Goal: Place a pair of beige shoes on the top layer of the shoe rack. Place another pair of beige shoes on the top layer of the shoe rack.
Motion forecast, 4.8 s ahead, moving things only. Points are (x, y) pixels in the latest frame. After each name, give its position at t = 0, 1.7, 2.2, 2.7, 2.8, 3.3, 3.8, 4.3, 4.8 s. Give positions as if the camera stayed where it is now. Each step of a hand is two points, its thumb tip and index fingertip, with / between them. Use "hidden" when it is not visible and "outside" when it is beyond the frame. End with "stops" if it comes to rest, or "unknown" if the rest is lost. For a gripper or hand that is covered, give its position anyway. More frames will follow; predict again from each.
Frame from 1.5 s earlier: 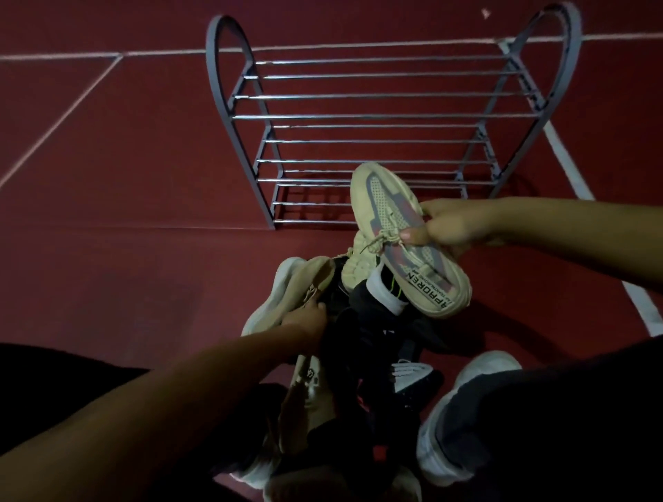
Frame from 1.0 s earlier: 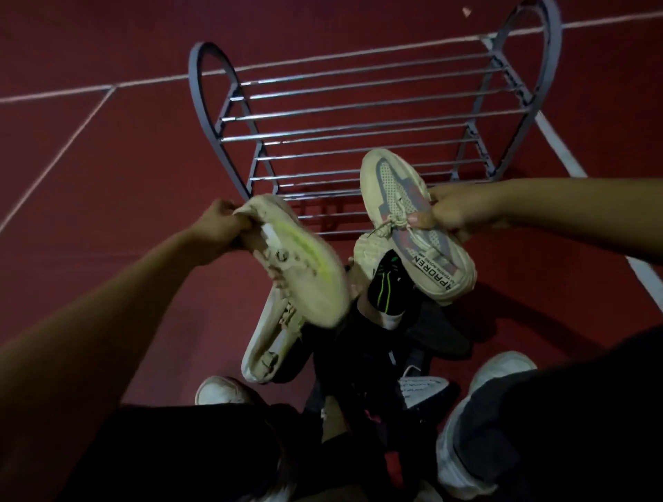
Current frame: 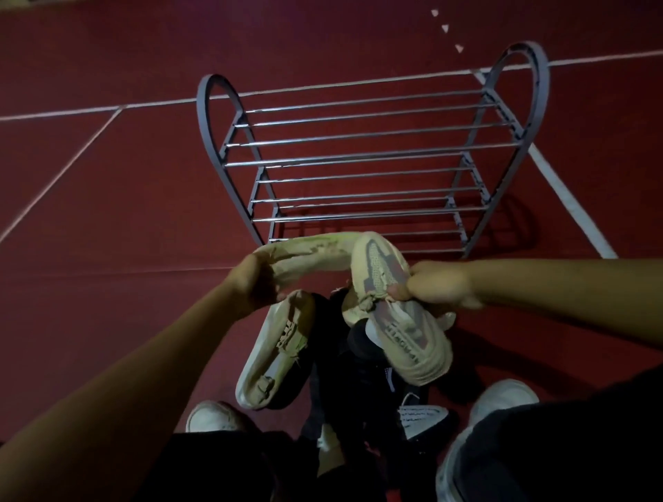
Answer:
beige sneaker with lime accent: (282, 347) hidden (281, 117) (277, 116) (274, 118) (268, 127) (247, 122) (244, 131) (244, 131)
beige sneaker with lime accent: (309, 256) hidden (353, 94) (328, 94) (329, 98) (307, 101) (288, 116) (289, 125) (289, 125)
chunky beige sneaker with gray and pink panels: (399, 308) (365, 281) (365, 281) (365, 281) (365, 281) (365, 281) (365, 281) (365, 281) (358, 340)

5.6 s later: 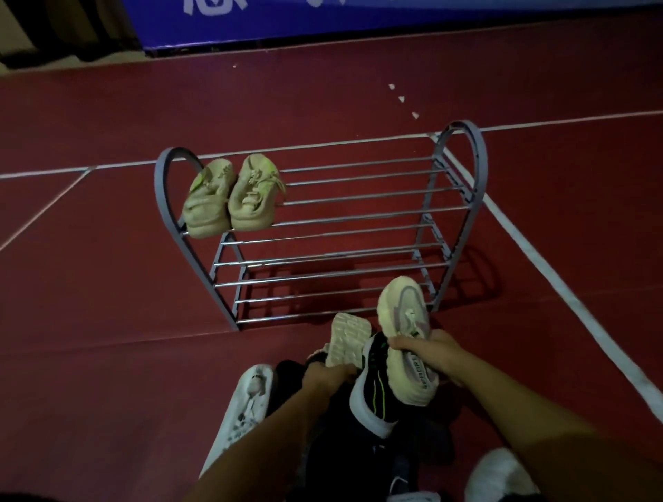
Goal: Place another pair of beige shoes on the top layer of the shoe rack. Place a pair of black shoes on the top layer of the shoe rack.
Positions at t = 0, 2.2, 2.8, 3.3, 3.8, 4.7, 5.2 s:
chunky beige sneaker with gray and pink panels: (407, 340) (345, 195) (372, 189) (345, 162) (346, 172) (345, 181) (345, 181)
chunky beige sneaker with gray and pink panels: (348, 344) (268, 276) (302, 163) (307, 184) (306, 179) (301, 183) (301, 183)
left hand: (361, 370)/(350, 372) (250, 269)/(240, 275) (295, 156)/(286, 170) (340, 215)/(308, 209) (339, 199)/(306, 175) (325, 411)/(312, 415) (320, 398)/(318, 412)
right hand: (385, 340)/(403, 348) (334, 156)/(350, 167) (353, 235)/(376, 222) (336, 190)/(355, 179) (339, 204)/(354, 177) (382, 380)/(400, 379) (389, 398)/(397, 420)

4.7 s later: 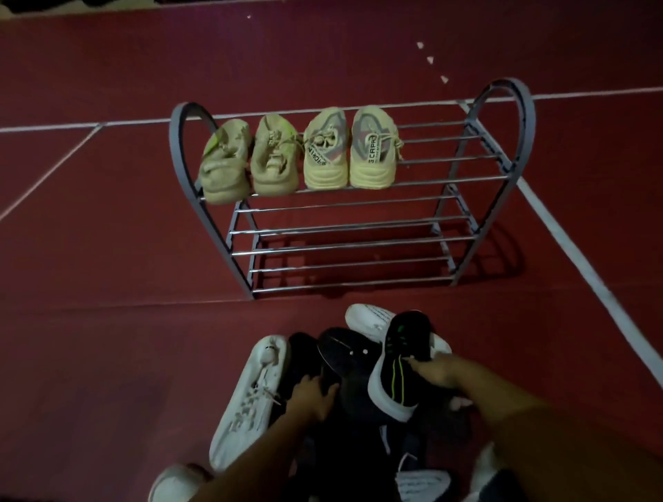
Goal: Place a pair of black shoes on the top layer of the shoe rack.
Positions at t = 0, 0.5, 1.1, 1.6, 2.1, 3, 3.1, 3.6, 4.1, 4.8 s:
black sneaker with gray pattern: (302, 362) (302, 362) (302, 362) (303, 367) (276, 388) (311, 403) stops
black sneaker with green stripes and white sole edge: (400, 364) (395, 361) (404, 355) (405, 351) (408, 349) (410, 357) (410, 357) (410, 358) (482, 358) (473, 359)
black sneaker with orange accents: hidden hidden hidden hidden (350, 493) outside (361, 485) (289, 390) (285, 476) (285, 476)
black sneaker with orange accents: (414, 416) (414, 416) (414, 416) (414, 416) (414, 416) (414, 416) (414, 416) (414, 416) (423, 404) (364, 356)
left hand: (338, 383)/(325, 385) (335, 371)/(332, 384) (349, 398)/(341, 404) (330, 425)/(322, 416) (329, 298)/(310, 324) (347, 465)/(354, 450) (330, 432)/(335, 422) (274, 320)/(261, 322) (404, 416)/(375, 369) (358, 441)/(355, 406)
right hand: (399, 358)/(415, 358) (405, 376)/(412, 398) (418, 365)/(421, 362) (419, 357)/(428, 353) (419, 350)/(425, 345) (420, 364)/(424, 364) (418, 360)/(424, 361) (419, 359)/(424, 359) (476, 355)/(483, 368) (470, 345)/(476, 356)

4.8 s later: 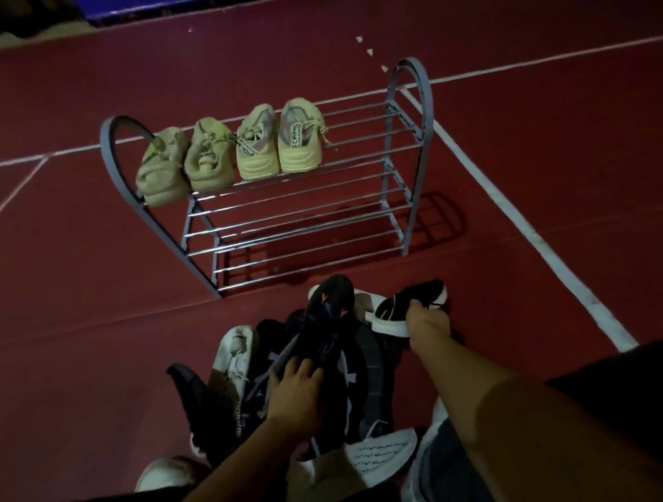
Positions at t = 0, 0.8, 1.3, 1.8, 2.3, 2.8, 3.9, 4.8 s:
black sneaker with gray pattern: (267, 357) (267, 357) (267, 357) (267, 357) (267, 357) (267, 357) (266, 375) (249, 324)
black sneaker with gray pattern: (340, 398) (340, 398) (340, 398) (340, 398) (340, 398) (340, 398) (331, 389) (339, 235)
black sneaker with green stripes and white sole edge: (410, 307) (414, 334) (437, 337) stops
black sneaker with orange accents: (204, 414) (198, 429) (218, 413) (228, 409) (244, 419) (270, 298) (368, 323) (368, 323)
black sneaker with orange accents: (322, 326) (316, 336) (319, 344) (308, 339) (302, 339) hidden (281, 354) (281, 354)
left hand: (324, 401)/(320, 373) (230, 387)/(206, 399) (233, 395)/(228, 385) (247, 410)/(221, 427) (237, 412)/(225, 421) (256, 302)/(261, 293) (283, 397)/(266, 396) (256, 331)/(275, 321)
right hand: (415, 299)/(424, 310) (400, 329)/(427, 302) (321, 362)/(332, 376) (301, 343)/(332, 363) (324, 333)/(329, 347) (287, 256)/(264, 278) (332, 419)/(350, 411) (349, 246)/(333, 247)

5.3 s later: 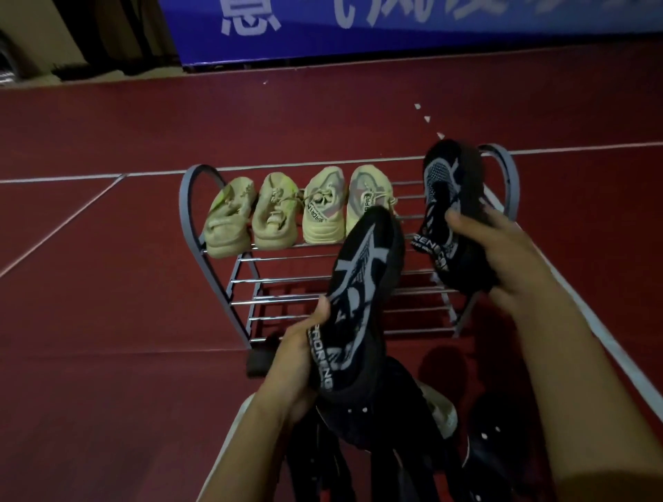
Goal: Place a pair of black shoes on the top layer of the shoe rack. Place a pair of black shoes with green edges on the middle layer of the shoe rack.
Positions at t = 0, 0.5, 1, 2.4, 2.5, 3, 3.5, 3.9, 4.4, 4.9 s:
black sneaker with gray pattern: (355, 305) (424, 209) (427, 206) (431, 200) stops
black sneaker with gray pattern: (455, 215) (469, 203) (471, 196) stops
black sneaker with green stripes and white sole edge: hidden hidden hidden (350, 419) (350, 419) (350, 419) (351, 414) (346, 411) (367, 386) (331, 462)
black sneaker with orange accents: hidden hidden hidden (294, 400) (294, 401) (301, 442) (303, 447) (296, 448) (301, 448) (299, 488)
left hand: (329, 300)/(357, 313) (403, 183)/(419, 206) (442, 221)/(444, 221) (297, 453)/(277, 416) (285, 453)/(265, 406) (294, 450)/(280, 452) (296, 408)/(308, 424) (276, 445)/(276, 468) (282, 450)/(284, 464) (294, 466)/(303, 486)
right hand: (442, 215)/(444, 208) (464, 188)/(470, 212) (492, 196)/(493, 213) (337, 476)/(345, 463) (333, 488)/(350, 457) outside (358, 456)/(362, 429) (353, 444)/(361, 382) (384, 371)/(377, 371) (350, 412)/(360, 427)

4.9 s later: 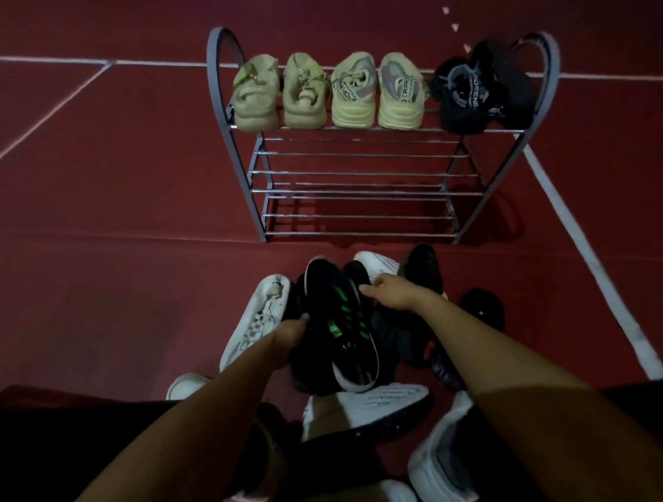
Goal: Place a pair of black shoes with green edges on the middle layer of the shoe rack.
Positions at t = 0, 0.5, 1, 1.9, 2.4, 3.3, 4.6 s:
black sneaker with green stripes and white sole edge: (477, 321) (477, 321) (477, 321) (458, 323) (448, 315) (293, 304) (290, 151)
black sneaker with green stripes and white sole edge: (341, 324) (342, 316) (342, 316) (342, 316) (342, 316) (350, 310) (327, 159)
black sneaker with orange accents: (309, 347) (357, 284) stops
white knit sneaker with black sole: (366, 414) (366, 414) (371, 410) (269, 335) (265, 330) hidden (268, 348)
left hand: (311, 323)/(318, 337) (344, 384)/(313, 339) (358, 423)/(349, 407) (299, 328)/(295, 324) (311, 334)/(304, 337) (304, 343)/(300, 333) (299, 157)/(284, 163)
right hand: (362, 283)/(368, 297) (409, 328)/(416, 329) (410, 316)/(421, 317) (439, 315)/(448, 326) (423, 313)/(458, 316) (343, 320)/(374, 310) (308, 170)/(335, 156)

